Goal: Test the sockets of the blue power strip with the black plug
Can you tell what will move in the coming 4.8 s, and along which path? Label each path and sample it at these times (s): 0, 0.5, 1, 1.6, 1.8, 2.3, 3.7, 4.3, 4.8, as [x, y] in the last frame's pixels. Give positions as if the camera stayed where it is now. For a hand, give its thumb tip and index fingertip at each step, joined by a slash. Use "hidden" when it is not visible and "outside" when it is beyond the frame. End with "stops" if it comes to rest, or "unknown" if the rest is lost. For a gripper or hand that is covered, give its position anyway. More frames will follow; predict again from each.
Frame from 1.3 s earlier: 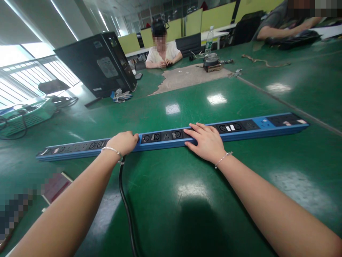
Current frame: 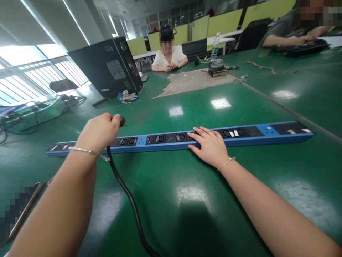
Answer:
black plug with power cord: [121, 121] [116, 133] [112, 142] [112, 142] [113, 143] [87, 124] [138, 140] [139, 140] [155, 133]

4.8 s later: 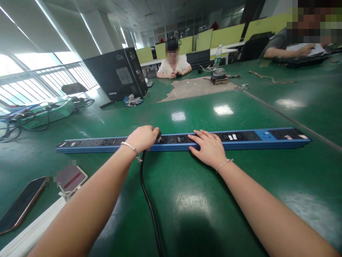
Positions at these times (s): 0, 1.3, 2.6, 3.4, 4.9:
black plug with power cord: [158, 133] [173, 138] [172, 138] [167, 138] [177, 117]
left hand: [156, 131]/[153, 135] [175, 135]/[171, 138] [174, 134]/[168, 139] [167, 143]/[168, 134] [174, 147]/[168, 135]

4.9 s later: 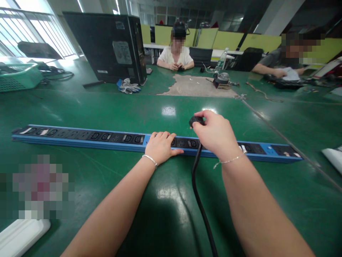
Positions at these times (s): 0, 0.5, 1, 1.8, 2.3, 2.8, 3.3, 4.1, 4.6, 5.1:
black plug with power cord: [196, 122] [232, 144] [229, 146] [229, 146] [269, 124] [266, 138] [264, 147] [261, 148] [312, 126] [273, 148]
right hand: [194, 124]/[193, 120] [234, 144]/[230, 142] [226, 146]/[225, 144] [226, 145]/[228, 143] [268, 129]/[267, 123] unknown

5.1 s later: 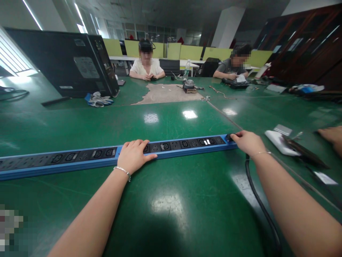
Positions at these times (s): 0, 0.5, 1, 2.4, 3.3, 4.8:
black plug with power cord: [230, 137] [229, 138] [237, 133] [222, 138] [227, 128] [195, 141]
right hand: [231, 135]/[235, 137] [229, 137]/[232, 139] [239, 131]/[242, 133] [220, 138]/[222, 139] [229, 126]/[228, 127] [194, 141]/[197, 142]

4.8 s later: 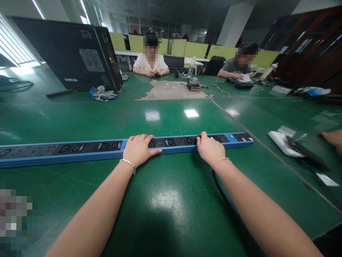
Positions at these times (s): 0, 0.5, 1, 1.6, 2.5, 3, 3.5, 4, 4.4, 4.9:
black plug with power cord: [200, 138] [187, 137] [161, 138] [155, 142] [157, 141] [162, 141] [162, 141] [113, 128] [124, 142] [125, 142]
left hand: [161, 150]/[153, 137] [161, 150]/[153, 137] [160, 149]/[154, 137] [160, 147]/[154, 138] [158, 147]/[154, 137] [164, 139]/[160, 138] [163, 136]/[160, 135] [116, 126]/[111, 127] [125, 139]/[120, 139] [127, 139]/[121, 138]
right hand: [198, 138]/[202, 139] [190, 134]/[189, 136] [160, 136]/[162, 136] [160, 145]/[159, 148] [157, 137]/[157, 137] [175, 139]/[173, 135] stops

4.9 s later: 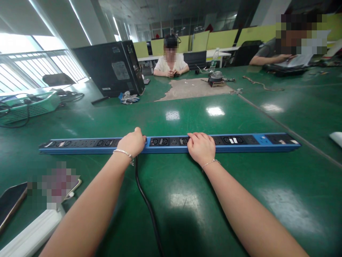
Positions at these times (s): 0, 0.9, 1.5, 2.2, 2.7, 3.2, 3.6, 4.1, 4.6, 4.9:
black plug with power cord: [143, 140] [144, 140] [140, 135] [114, 140] [116, 141] [115, 142] [113, 142] [101, 123] [142, 139] [143, 139]
left hand: [145, 137]/[140, 136] [148, 139]/[145, 139] [141, 132]/[136, 133] [115, 137]/[112, 138] [118, 139]/[115, 140] [117, 140]/[116, 141] [117, 139]/[112, 140] [101, 121]/[95, 124] [143, 136]/[139, 137] [146, 137]/[141, 138]

